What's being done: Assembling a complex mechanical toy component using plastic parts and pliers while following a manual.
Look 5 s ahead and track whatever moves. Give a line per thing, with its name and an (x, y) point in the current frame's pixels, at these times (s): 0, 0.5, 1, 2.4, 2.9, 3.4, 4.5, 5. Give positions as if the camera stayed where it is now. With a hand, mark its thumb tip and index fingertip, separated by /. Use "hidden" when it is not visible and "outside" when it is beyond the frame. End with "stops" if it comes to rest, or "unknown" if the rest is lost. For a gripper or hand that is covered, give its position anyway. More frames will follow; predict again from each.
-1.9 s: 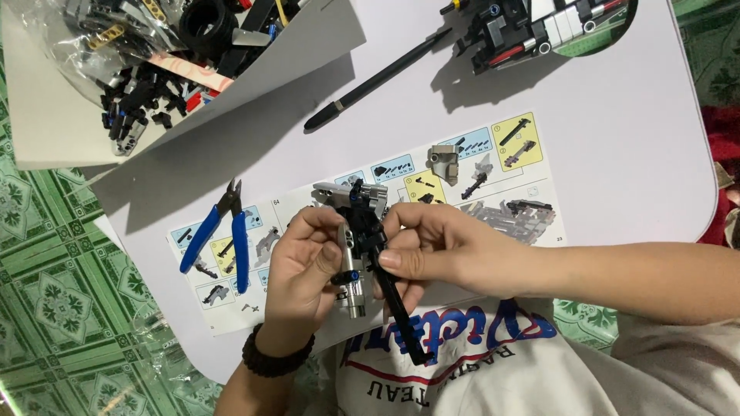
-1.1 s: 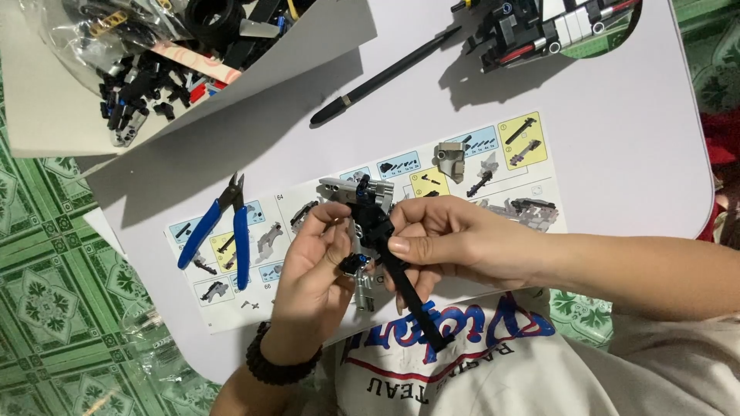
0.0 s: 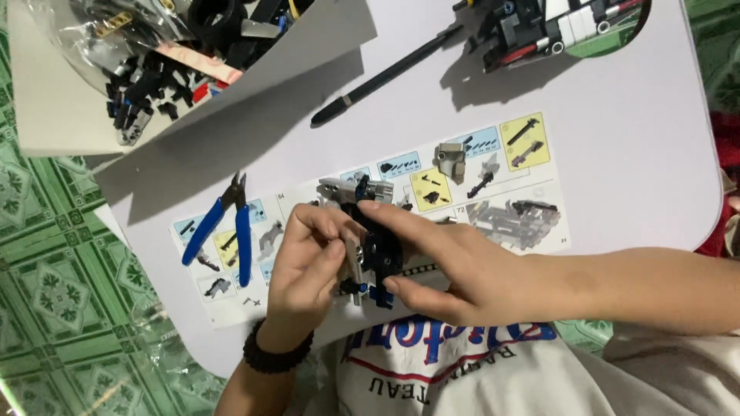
black beam assembly with blue pins: (383, 260) (384, 240) (375, 249) (395, 245) (388, 244) (387, 260) (381, 276) (382, 299)
small silver-grey toy assembly: (353, 263) (344, 239) (337, 232) (364, 239) (365, 248) (363, 255) (351, 279) (348, 287)
left hand: (340, 247)/(335, 238) (326, 251)/(343, 209) (321, 244)/(337, 217) (364, 257)/(355, 236) (357, 259)/(348, 245) (357, 277)/(342, 259) (347, 301)/(324, 303) (321, 311)/(313, 303)
right hand: (393, 289)/(364, 209) (389, 259)/(373, 181) (387, 272)/(371, 203) (404, 260)/(386, 219) (393, 268)/(376, 203) (400, 285)/(383, 232) (401, 295)/(377, 255) (406, 304)/(379, 276)

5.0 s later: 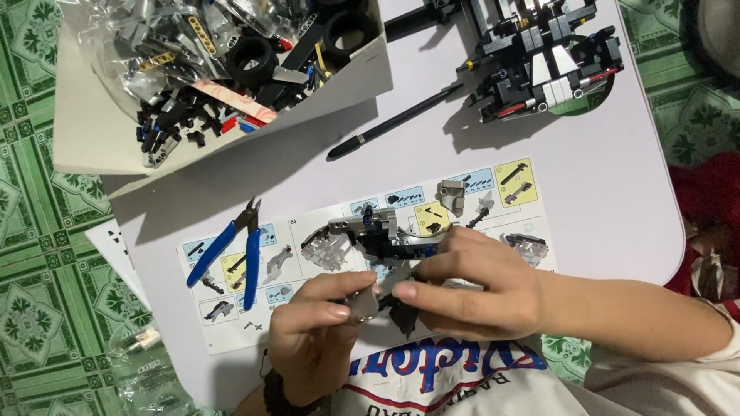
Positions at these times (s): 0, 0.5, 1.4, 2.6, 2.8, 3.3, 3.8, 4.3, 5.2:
black beam assembly with blue pins: (402, 310) (401, 302) (400, 316) (391, 301) (390, 297) (383, 284) (402, 259) (412, 284) (417, 302)
small silver-grey toy assembly: (369, 299) (371, 291) (353, 293) (355, 274) (358, 266) (354, 263) (337, 255) (381, 282) (392, 296)
left hand: (343, 322)/(337, 313) (346, 314)/(343, 296) (335, 303)/(330, 282) (367, 280)/(375, 275) (362, 279)/(366, 281) (362, 273)/(360, 273) (341, 278)/(322, 241) (372, 290)/(370, 265) (381, 295)/(383, 283)
right hand: (423, 315)/(402, 287) (411, 303)/(401, 283) (419, 319)/(392, 280) (400, 313)/(369, 243) (403, 311)/(377, 244) (395, 303)/(374, 252) (409, 283)/(388, 223) (414, 330)/(413, 251) (418, 341)/(424, 272)

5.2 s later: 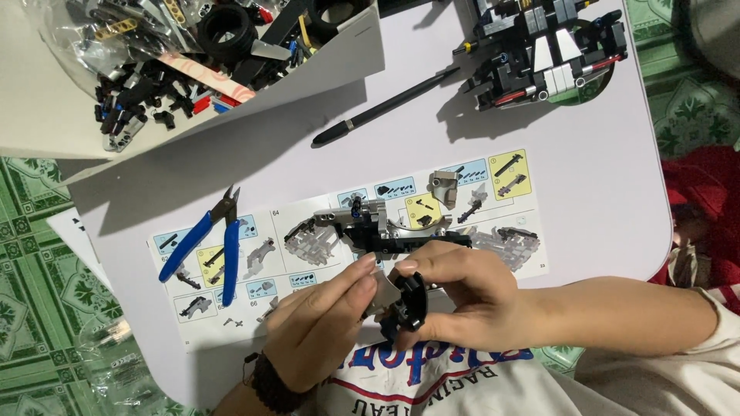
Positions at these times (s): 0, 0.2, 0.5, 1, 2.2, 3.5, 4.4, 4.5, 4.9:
black beam assembly with blue pins: (408, 303) (409, 304) (405, 277) (435, 276) (420, 285) (421, 296) (428, 279) (424, 280) (416, 277)
small silver-grey toy assembly: (380, 295) (372, 299) (364, 288) (377, 291) (376, 286) (386, 294) (386, 281) (385, 278) (384, 266)
left hand: (368, 293)/(371, 282) (348, 297)/(359, 285) (343, 294)/(351, 276) (376, 311)/(370, 277) (361, 299)/(364, 272) (357, 303)/(374, 281) (373, 295)/(376, 275) (368, 292)/(375, 273) (371, 275)/(376, 261)
right hand: (408, 342)/(416, 272) (402, 334)/(408, 269) (404, 292)/(392, 252) (412, 281)/(401, 272) (432, 293)/(415, 249) (426, 284)/(409, 261) (418, 276)/(406, 258) (416, 273)/(405, 256) (420, 264)/(403, 246)

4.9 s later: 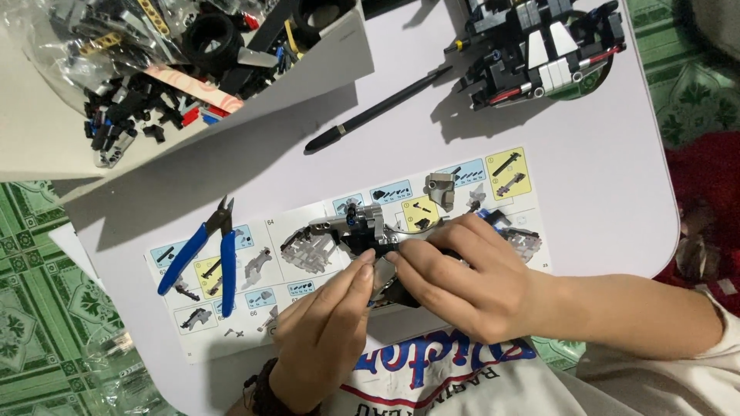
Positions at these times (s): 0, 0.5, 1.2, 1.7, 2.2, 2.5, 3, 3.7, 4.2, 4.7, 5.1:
black beam assembly with blue pins: (410, 289) (405, 286) (406, 283) (406, 266) (401, 276) (414, 261) (410, 304) (393, 295) (379, 321) (378, 347) (370, 333)
small silver-grey toy assembly: (380, 275) (383, 266) (379, 263) (372, 261) (376, 265) (379, 254) (373, 285) (358, 277) (352, 301) (364, 352) (350, 311)
left hand: (368, 284)/(371, 271) (369, 274)/(373, 264) (390, 294)/(372, 269) (381, 287)/(359, 267) (380, 285)/(370, 276) (392, 302)/(367, 256) (376, 311)/(368, 266) (336, 284)/(353, 264) (342, 294)/(351, 265) (357, 320)/(359, 319) (355, 316)/(350, 289)
right hand: (414, 275)/(396, 257) (417, 272)/(402, 251) (414, 282)/(399, 252) (409, 282)/(392, 244) (408, 284)/(394, 247) (409, 275)/(392, 225) (412, 286)/(382, 240) (413, 282)/(395, 252) (390, 310)/(380, 277) (404, 344)/(381, 326) (392, 313)/(377, 306)

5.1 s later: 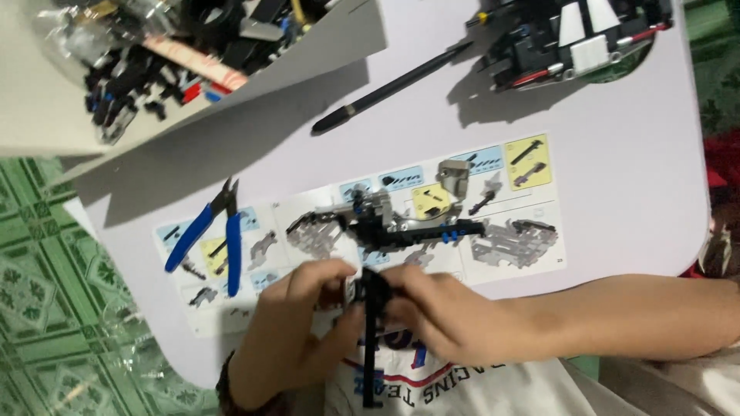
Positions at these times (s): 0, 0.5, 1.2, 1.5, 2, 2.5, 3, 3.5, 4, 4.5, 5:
black beam assembly with blue pins: (371, 324) (369, 305) (371, 307) (370, 300) (373, 302) (381, 306) (407, 306) (404, 301) stops
small silver-grey toy assembly: (351, 300) (350, 291) (352, 279) (350, 277) (351, 276) (353, 280) (357, 278) (359, 282) (357, 269) (361, 271) (370, 275)
left hand: (357, 306)/(353, 278) (345, 294)/(348, 244) (339, 272)/(355, 228) (339, 274)/(351, 226) (358, 296)/(351, 231) (373, 312)/(349, 227) (399, 304)/(356, 211) (395, 304)/(370, 217) (385, 305)/(349, 228) (371, 295)/(357, 223) (358, 290)/(367, 223)
right hand: (395, 305)/(380, 296) (393, 292)/(373, 271) (397, 293)/(374, 254) (396, 292)/(373, 252) (399, 293)/(373, 255) (402, 281)/(374, 248) (422, 286)/(389, 246) (415, 281)/(393, 268) (402, 303)/(393, 271) (396, 287)/(404, 277) (403, 286)/(406, 272)

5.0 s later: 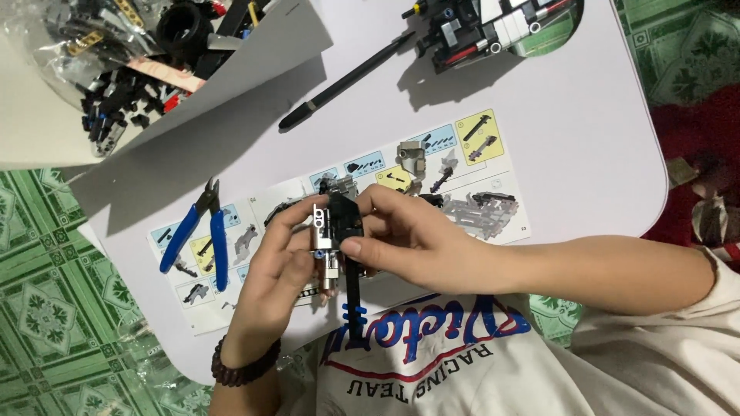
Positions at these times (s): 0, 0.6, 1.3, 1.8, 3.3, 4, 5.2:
black beam assembly with blue pins: (350, 263) (345, 258) (341, 258) (334, 252) (371, 248) hidden (362, 274)
small silver-grey toy assembly: (325, 243) (322, 242) (324, 242) (321, 254) (352, 268) hidden (244, 238)
left hand: (308, 252)/(324, 199) (329, 269)/(319, 207) (306, 250)/(308, 194) (331, 270)/(308, 230) (379, 286)/(360, 226) (370, 311)/(363, 291) (260, 252)/(246, 201)
right hand: (350, 247)/(356, 237) (347, 243)/(351, 237) (346, 243)/(351, 236) (343, 260)/(329, 242) (351, 269)/(349, 267) (427, 218)/(406, 219) (350, 231)/(331, 221)

